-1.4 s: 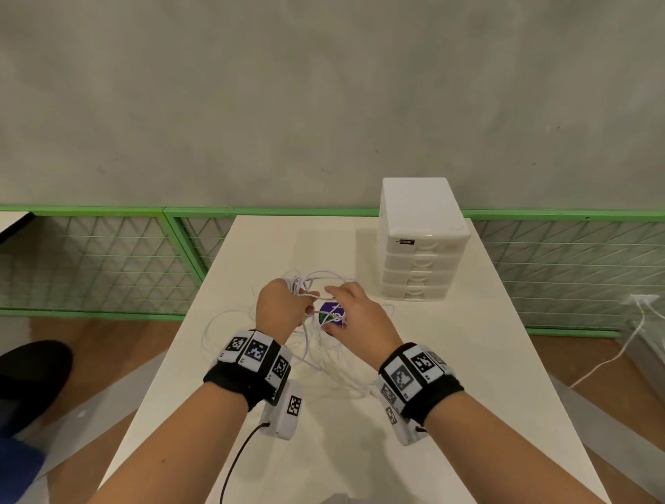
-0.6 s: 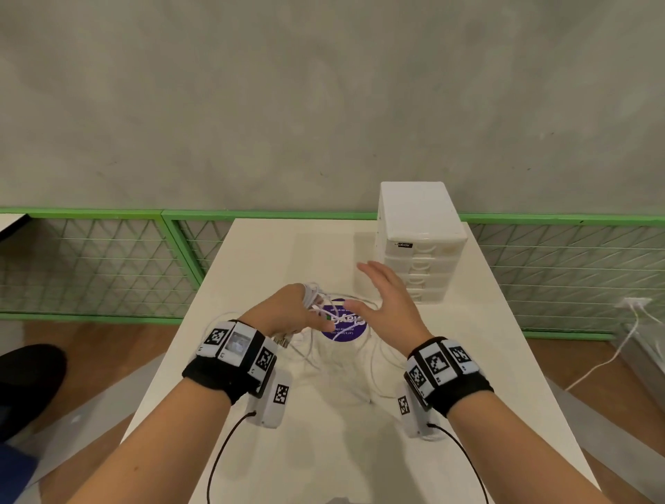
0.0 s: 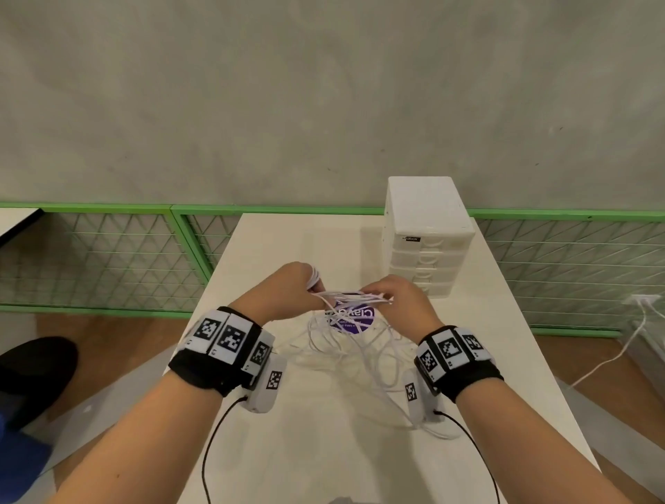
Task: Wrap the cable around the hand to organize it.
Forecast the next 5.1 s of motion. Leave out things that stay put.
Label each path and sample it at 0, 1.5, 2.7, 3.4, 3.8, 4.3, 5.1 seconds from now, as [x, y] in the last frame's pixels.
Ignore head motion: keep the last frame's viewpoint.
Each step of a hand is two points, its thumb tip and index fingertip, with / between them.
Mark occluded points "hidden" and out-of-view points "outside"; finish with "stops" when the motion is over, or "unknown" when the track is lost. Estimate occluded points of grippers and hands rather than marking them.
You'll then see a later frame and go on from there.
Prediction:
bunch of white cables: [343, 317] [339, 301] [333, 289] [357, 312] [353, 265] [342, 272] [323, 294]
left hand: [335, 300]/[320, 302] [345, 227]/[327, 236] [305, 210]/[297, 233] [376, 233]/[348, 271] [321, 156]/[317, 208] [336, 154]/[329, 208] [327, 236]/[306, 261]
right hand: [376, 301]/[359, 293] [326, 279]/[361, 217] [333, 284]/[344, 305] [343, 282]/[344, 295] [346, 293]/[346, 269] [319, 277]/[342, 224] [332, 294]/[323, 300]

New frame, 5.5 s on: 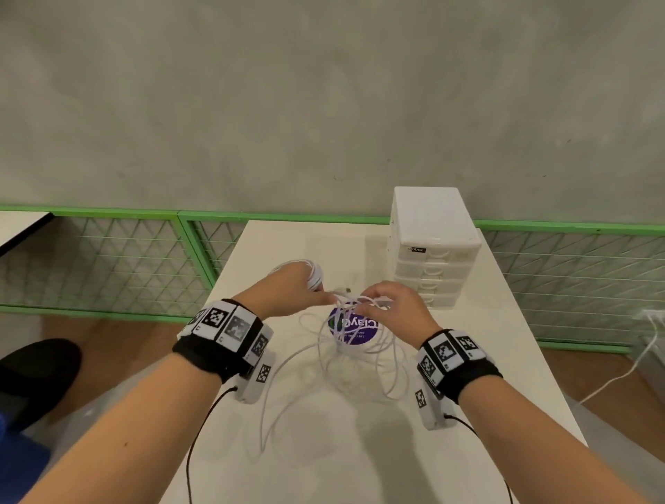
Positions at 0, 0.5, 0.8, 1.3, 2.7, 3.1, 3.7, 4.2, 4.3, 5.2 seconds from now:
bunch of white cables: [338, 317] [345, 296] [341, 297] [329, 290] [322, 287] [300, 274] [304, 280] [318, 282] [318, 281] [318, 286]
left hand: [338, 297]/[311, 300] [338, 269]/[334, 291] [327, 261]/[332, 284] [321, 268]/[322, 284] [338, 271]/[336, 288] [284, 233]/[288, 248] [299, 244]/[300, 257] [323, 250]/[320, 262] [320, 250]/[318, 261] [327, 252]/[321, 264]
right hand: [355, 307]/[359, 301] [347, 312]/[348, 312] [344, 313]/[358, 330] [377, 278]/[380, 276] [344, 272]/[337, 272] [390, 297]/[394, 304] [367, 282]/[382, 259] [331, 313]/[330, 310] [345, 302]/[338, 300] [321, 307]/[318, 300]

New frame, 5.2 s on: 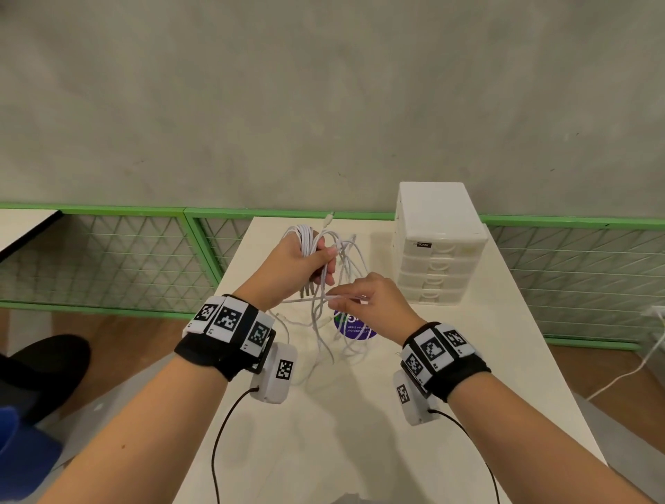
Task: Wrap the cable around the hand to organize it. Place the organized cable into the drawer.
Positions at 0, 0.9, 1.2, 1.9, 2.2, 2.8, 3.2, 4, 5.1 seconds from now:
bunch of white cables: [324, 281] [328, 286] [321, 281] [341, 286] [362, 301] [341, 284] [339, 289] [335, 295] [327, 308]
left hand: [333, 246]/[327, 258] [319, 251]/[318, 262] [329, 254]/[325, 262] [354, 296]/[345, 304] [375, 322]/[367, 327] [365, 290]/[325, 290] [344, 295]/[334, 296] [344, 293]/[335, 302] [327, 284]/[313, 300]
right hand: [327, 301]/[324, 294] [369, 266]/[368, 247] [362, 284]/[349, 281] [352, 292]/[345, 292] [357, 309]/[360, 309] [365, 282]/[357, 286] [363, 279]/[356, 281] [350, 295]/[349, 292] [364, 323]/[377, 335]

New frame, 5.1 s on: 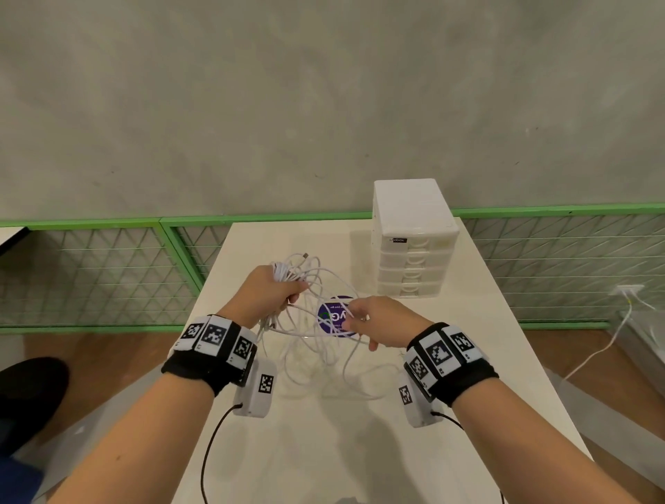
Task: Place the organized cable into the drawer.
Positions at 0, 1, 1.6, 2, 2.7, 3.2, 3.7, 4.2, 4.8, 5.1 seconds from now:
bunch of white cables: [306, 307] [317, 307] [304, 287] [314, 297] [291, 263] [304, 250] [289, 253] [274, 236] [311, 256] [307, 254]
left hand: [306, 284]/[292, 300] [330, 294]/[315, 301] [306, 267]/[296, 270] [316, 280]/[306, 278] [265, 219]/[258, 221] [294, 222]/[287, 223] [280, 230]/[271, 236] [253, 204]/[244, 215] [305, 222]/[299, 234] [295, 225]/[297, 232]
right hand: [344, 319]/[357, 330] [328, 293]/[337, 286] [363, 280]/[346, 282] [328, 289]/[319, 273] [416, 331]/[420, 338] [359, 262]/[366, 234] [371, 284]/[367, 294] [389, 284]/[401, 298] [342, 321]/[335, 310] [340, 278]/[345, 264]

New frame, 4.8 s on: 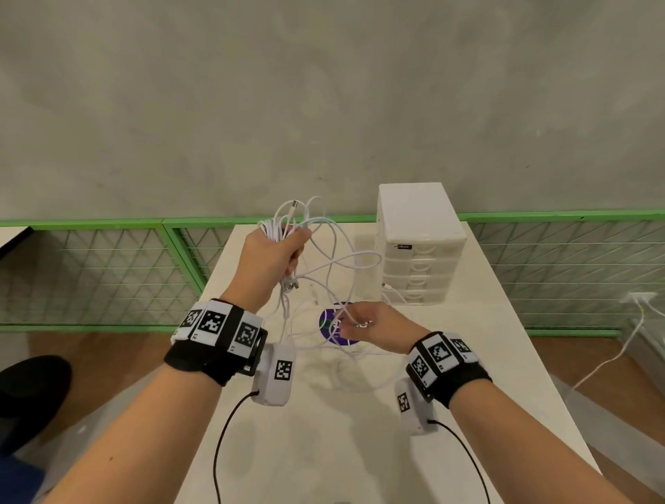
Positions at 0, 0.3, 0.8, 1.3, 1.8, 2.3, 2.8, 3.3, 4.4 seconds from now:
bunch of white cables: [312, 265] [307, 263] [311, 283] [323, 278] [309, 267] [319, 273] [304, 276] [310, 274] [307, 286]
left hand: [306, 230]/[299, 243] [296, 233]/[297, 240] [319, 248]/[318, 260] [328, 246]/[328, 252] [296, 248]/[305, 254] [316, 245]/[319, 258] [285, 242]/[283, 259] [297, 238]/[302, 255] [300, 247]/[308, 249]
right hand: [343, 333]/[337, 320] [342, 288]/[347, 274] [347, 279]/[345, 273] [312, 312]/[336, 312] [355, 290]/[346, 265] [368, 281]/[367, 280] [400, 306]/[397, 310] [359, 304]/[357, 333] [347, 319]/[339, 319]

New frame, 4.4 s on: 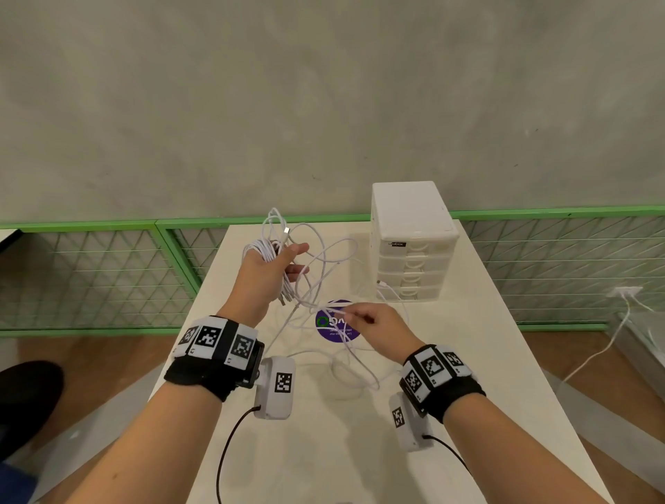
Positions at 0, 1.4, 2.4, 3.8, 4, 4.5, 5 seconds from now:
bunch of white cables: [303, 283] [307, 284] [317, 294] [307, 303] [298, 306] [306, 303] [303, 303]
left hand: [297, 244]/[305, 246] [301, 239]/[289, 263] [326, 269]/[314, 286] [313, 283]/[273, 286] [296, 273]/[261, 281] [299, 263]/[289, 283] [294, 268]/[289, 287]
right hand: [343, 315]/[336, 315] [342, 289]/[334, 291] [340, 275]/[339, 260] [354, 288]/[350, 286] [361, 302]/[373, 319] [349, 301]/[343, 304] [354, 280]/[350, 282]

